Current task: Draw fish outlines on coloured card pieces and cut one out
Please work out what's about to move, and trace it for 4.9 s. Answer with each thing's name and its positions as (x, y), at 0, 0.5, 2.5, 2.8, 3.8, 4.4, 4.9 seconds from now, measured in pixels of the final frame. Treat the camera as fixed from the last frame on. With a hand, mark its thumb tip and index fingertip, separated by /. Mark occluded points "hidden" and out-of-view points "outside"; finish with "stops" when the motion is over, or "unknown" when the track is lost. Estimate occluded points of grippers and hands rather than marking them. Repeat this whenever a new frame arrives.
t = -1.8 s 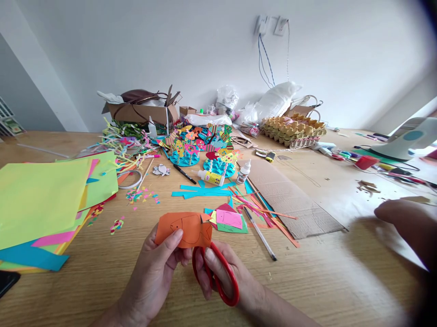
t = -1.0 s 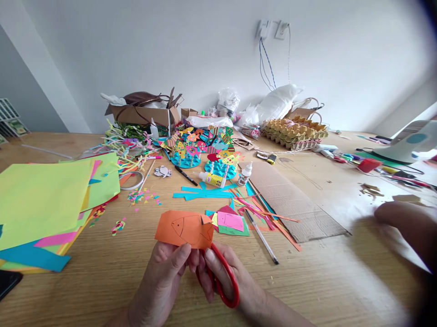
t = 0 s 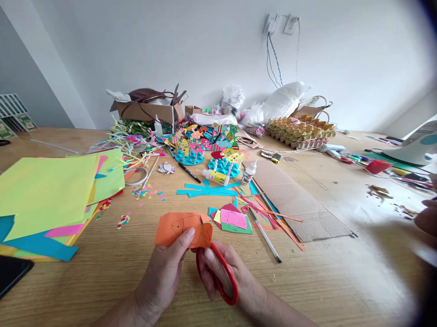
left hand: (194, 230)/(194, 225) (193, 229)/(192, 225) (192, 227)/(194, 226) (194, 228)/(193, 229) (190, 226)/(187, 230) (189, 225)/(190, 224) (190, 226)/(192, 227)
right hand: (204, 247)/(204, 276) (204, 249)/(205, 277) (202, 251)/(206, 278) (202, 251)/(208, 281) (201, 253)/(208, 281) (200, 255)/(211, 280) (199, 253)/(213, 279)

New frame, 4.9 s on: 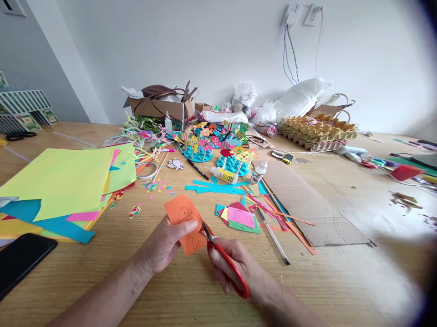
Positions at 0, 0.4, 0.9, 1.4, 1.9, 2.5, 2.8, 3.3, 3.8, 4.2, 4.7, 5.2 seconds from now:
right hand: (208, 247)/(220, 273) (207, 248)/(220, 271) (207, 250)/(219, 271) (208, 249)/(221, 270) (207, 252)/(221, 271) (205, 253)/(222, 273) (206, 251)/(221, 273) (206, 250)/(220, 271) (201, 256)/(223, 268) stops

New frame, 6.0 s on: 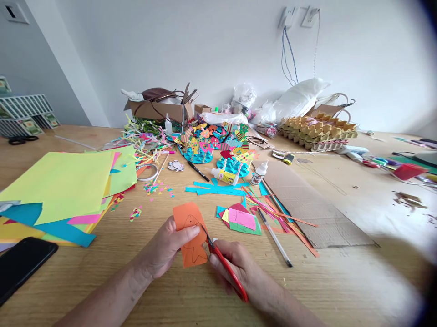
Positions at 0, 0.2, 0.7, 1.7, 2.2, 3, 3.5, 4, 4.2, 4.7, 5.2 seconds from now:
orange card with fish outline: (190, 234) (190, 234) (190, 235) (191, 238) (191, 239) (192, 240) (193, 238) (194, 241) (194, 241) (194, 241) (194, 244)

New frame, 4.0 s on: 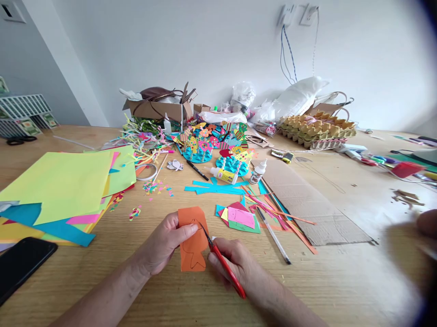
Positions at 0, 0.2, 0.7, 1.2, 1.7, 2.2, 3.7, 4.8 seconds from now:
orange card with fish outline: (193, 239) (192, 239) (192, 239) (193, 243) (193, 243) (193, 242) (187, 248) (183, 251)
left hand: (204, 226)/(202, 230) (203, 227)/(202, 231) (202, 223)/(201, 228) (204, 227)/(203, 231) (203, 226)/(202, 231) (202, 225)/(202, 230) (202, 233)/(201, 237) (202, 237)/(201, 242)

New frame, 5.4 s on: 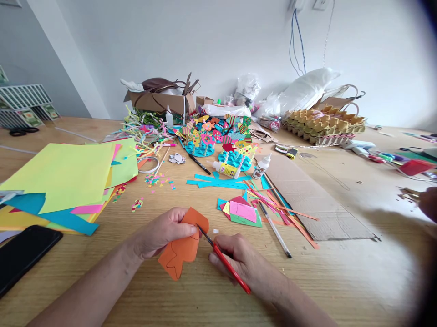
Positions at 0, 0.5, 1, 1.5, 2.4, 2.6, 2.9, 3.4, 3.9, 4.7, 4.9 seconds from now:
orange card with fish outline: (184, 243) (179, 245) (181, 239) (208, 200) (208, 200) (208, 201) stops
red-handled scissors: (223, 257) (222, 260) (224, 259) (233, 239) (236, 241) stops
left hand: (201, 233)/(201, 234) (198, 239)/(198, 239) (198, 230)/(201, 232) (208, 221)/(208, 222) (221, 200)/(216, 211) (222, 202)/(217, 212) (223, 204)/(217, 206) stops
right hand: (205, 256)/(227, 265) (206, 257)/(228, 266) (204, 257)/(228, 267) (225, 224)/(226, 251) (227, 227)/(223, 251) (227, 225)/(223, 251) (229, 225)/(223, 249) (226, 224)/(222, 247) (227, 224)/(221, 248) (227, 225)/(227, 255) (227, 226)/(225, 251)

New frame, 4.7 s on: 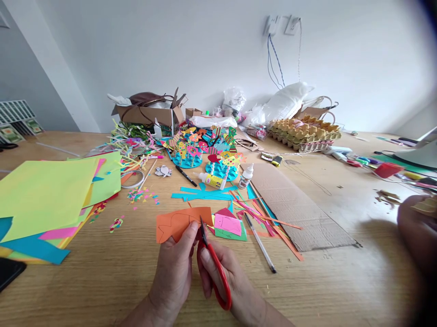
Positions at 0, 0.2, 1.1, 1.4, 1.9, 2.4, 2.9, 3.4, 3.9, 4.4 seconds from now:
orange card with fish outline: (184, 223) (183, 223) (175, 222) (173, 223) (173, 225) (173, 224) (172, 224) (172, 224) (172, 225) (175, 229)
red-handled scissors: (212, 260) (212, 261) (208, 266) (205, 267) stops
left hand: (199, 222)/(196, 226) (200, 222)/(196, 225) (190, 227)/(190, 229) (187, 229)/(188, 231) (185, 232)/(185, 234) (185, 229)/(186, 231) (185, 230)/(186, 230) (185, 230)/(185, 232) (180, 224)/(173, 237) (184, 230)/(178, 240)
right hand: (200, 245)/(204, 277) (200, 246)/(202, 273) (193, 253)/(203, 280) (189, 255)/(201, 281) (187, 253)/(198, 279) (187, 254)/(201, 279) (186, 255)/(201, 281) (187, 257)/(200, 281) (187, 255)/(200, 281) (186, 257)/(195, 280)

